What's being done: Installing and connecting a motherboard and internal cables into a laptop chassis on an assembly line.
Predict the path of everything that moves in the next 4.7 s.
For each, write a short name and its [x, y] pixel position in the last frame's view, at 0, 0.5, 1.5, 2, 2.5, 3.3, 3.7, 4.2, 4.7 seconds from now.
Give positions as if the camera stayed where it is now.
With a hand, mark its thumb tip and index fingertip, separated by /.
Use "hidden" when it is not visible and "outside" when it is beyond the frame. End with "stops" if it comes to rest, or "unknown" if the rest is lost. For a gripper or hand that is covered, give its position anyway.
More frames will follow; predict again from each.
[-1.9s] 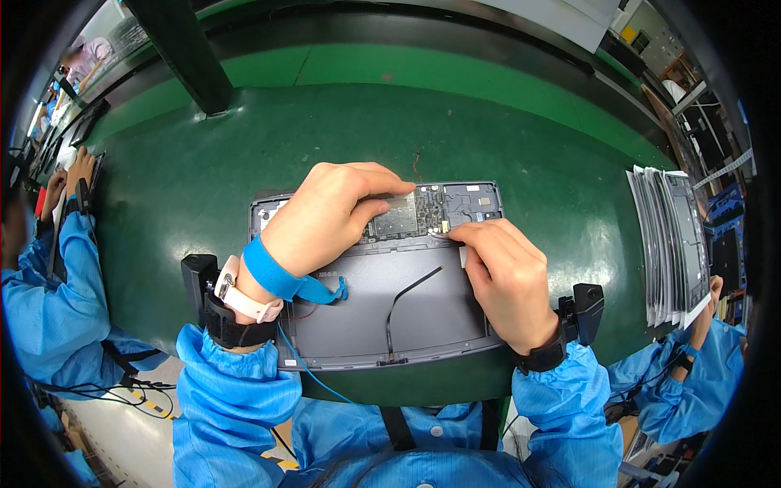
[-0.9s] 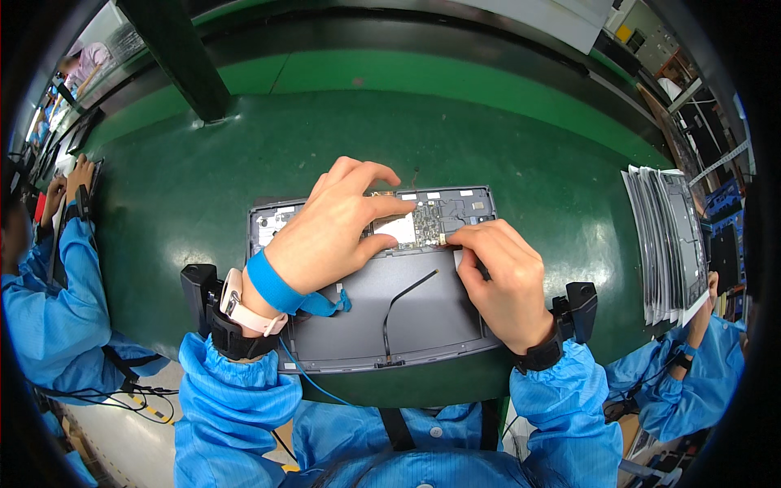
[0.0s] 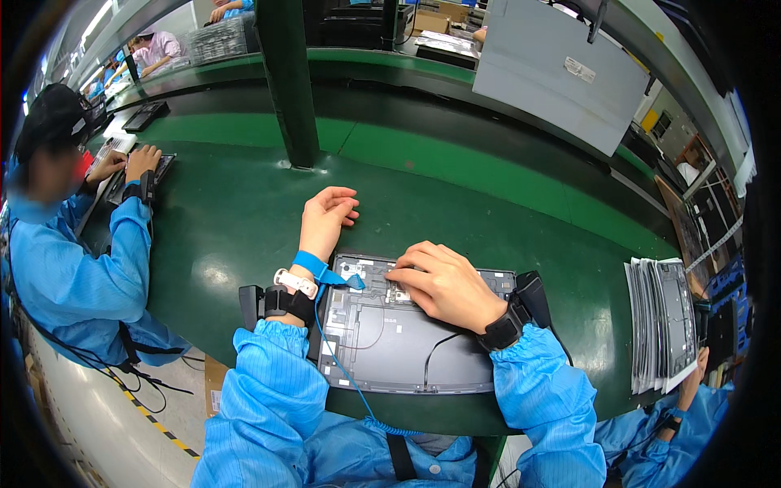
gray laptop chassis: [415, 327] [415, 327] [430, 319] [478, 218] [429, 137] [403, 117] [406, 102] stops
laptop motherboard: [405, 290] [405, 290] [435, 286] [488, 195] [438, 120] [415, 101] [417, 87] stops
left hand: [350, 201]/[354, 192] [348, 201]/[352, 194] [368, 203]/[371, 197] [366, 202]/[370, 197] [364, 209]/[366, 204] [353, 194]/[346, 190] [409, 195]/[406, 173] [446, 218]/[439, 213] [450, 221]/[441, 222]
right hand: [410, 287]/[393, 276] [403, 290]/[392, 279] [523, 328]/[509, 325] [553, 234]/[544, 233] [492, 153]/[479, 151] [464, 153]/[491, 129] [432, 176]/[450, 135] [436, 175]/[459, 138] [444, 173]/[464, 143]

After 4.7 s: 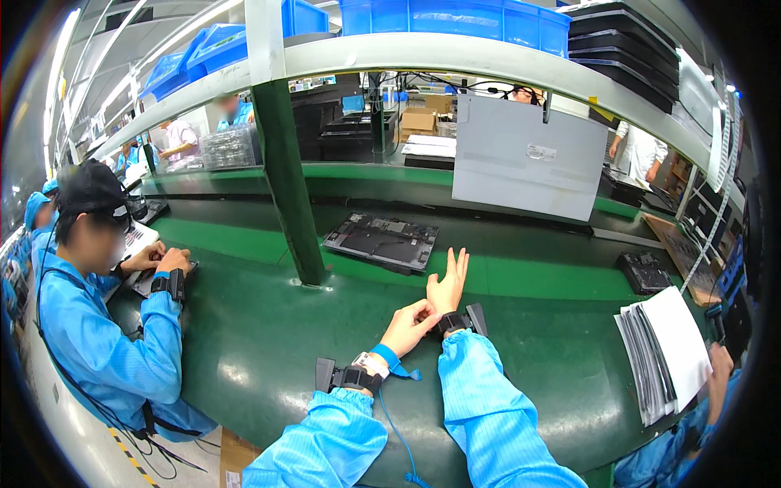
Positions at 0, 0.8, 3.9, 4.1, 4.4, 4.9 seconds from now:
gray laptop chassis: [644, 272] [644, 272] [644, 272] [644, 272] [644, 272] [618, 274]
laptop motherboard: hidden [656, 253] [656, 253] [656, 253] [656, 253] [620, 260]
left hand: [440, 319]/[433, 320] [436, 312]/[432, 323] [422, 306]/[416, 321] [425, 308]/[421, 321] [424, 311]/[420, 323] [425, 315]/[423, 328]
right hand: [435, 276]/[449, 248] [427, 279]/[428, 267] unknown

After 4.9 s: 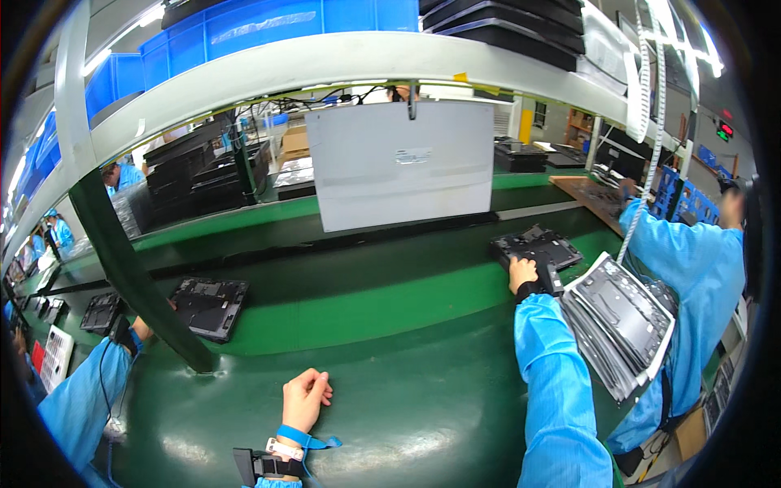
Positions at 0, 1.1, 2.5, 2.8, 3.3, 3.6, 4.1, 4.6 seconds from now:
gray laptop chassis: [538, 253] [419, 423] [368, 487] stops
laptop motherboard: [537, 238] [422, 424] outside outside outside [336, 482] [339, 481] [366, 475]
left hand: [325, 373]/[328, 386] [345, 414]/[335, 382] [372, 446]/[362, 425] [349, 440]/[341, 416] [352, 452]/[348, 430] [356, 456]/[351, 433] [358, 455]/[356, 431] [383, 466]/[384, 458]
right hand: [514, 278]/[514, 263] [390, 478]/[381, 454] [438, 436]/[443, 427] [442, 439]/[446, 434] [413, 437]/[409, 435] [403, 450]/[397, 428] [411, 449]/[404, 436] [407, 463]/[407, 429]

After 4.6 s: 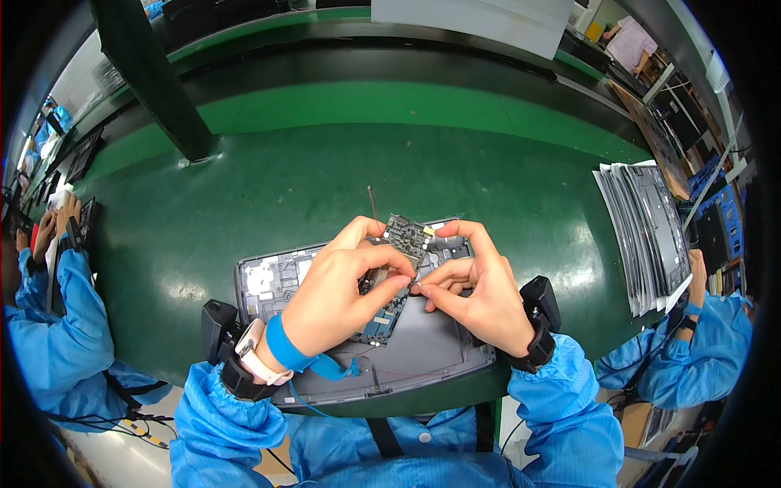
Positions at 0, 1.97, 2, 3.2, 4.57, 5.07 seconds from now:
laptop motherboard: [390, 278] [373, 291] [374, 292] [389, 299] stops
left hand: [400, 284]/[403, 272] [387, 284]/[386, 221] [389, 284]/[386, 220] [403, 290]/[406, 233] [389, 295]/[397, 235] [388, 295]/[396, 235]
right hand: [428, 287]/[437, 239] [446, 271]/[446, 269] [445, 271]/[446, 268] [437, 273]/[438, 266] stops

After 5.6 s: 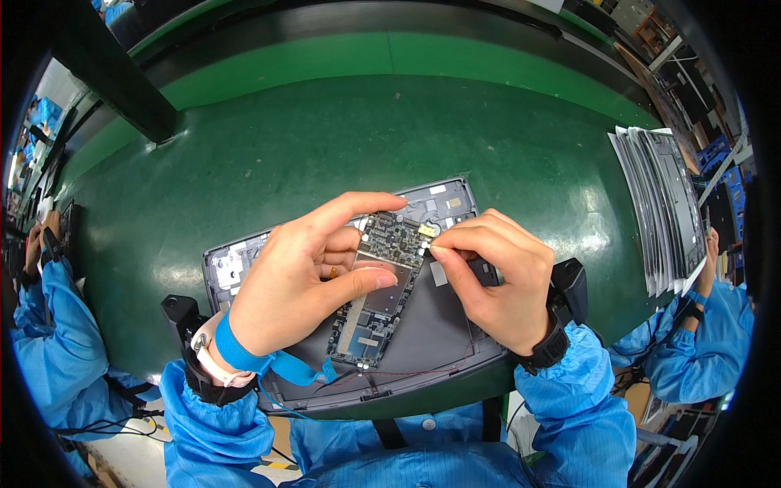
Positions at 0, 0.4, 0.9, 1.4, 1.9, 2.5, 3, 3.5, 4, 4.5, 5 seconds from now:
laptop motherboard: [379, 290] [381, 292] [379, 288] [381, 290] [379, 288] [374, 277] [363, 263] [372, 265] stops
left hand: [392, 279]/[397, 207] [376, 282]/[384, 206] [375, 280]/[382, 197] [376, 282]/[383, 200] [376, 276]/[379, 200] [386, 263]/[383, 183] [376, 242]/[380, 170] [372, 250]/[383, 244] [384, 254]/[386, 247] [386, 251]/[386, 245] [383, 259]/[386, 239]
right hand: [439, 250]/[444, 243] [443, 253]/[444, 246] [442, 251]/[445, 246] [443, 250]/[446, 246] [442, 249]/[447, 242] [439, 246]/[444, 236] [393, 378]/[385, 364] [428, 268]/[429, 260] [419, 261]/[422, 256] [410, 261]/[414, 252] [439, 248]/[439, 241]

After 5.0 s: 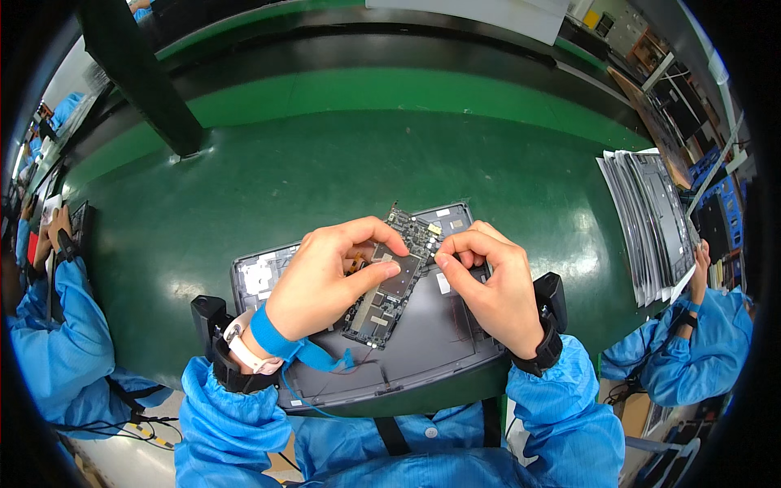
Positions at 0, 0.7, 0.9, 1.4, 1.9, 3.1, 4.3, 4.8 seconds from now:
laptop motherboard: [389, 278] [385, 278] [390, 278] [394, 277] [393, 276] [362, 261] [316, 286] [316, 286]
left hand: [394, 271]/[397, 253] [393, 273]/[396, 256] [392, 274]/[395, 257] [392, 275]/[397, 257] [393, 269]/[397, 205] [356, 262]/[369, 205] [355, 253]/[366, 195] [263, 169]/[273, 164]

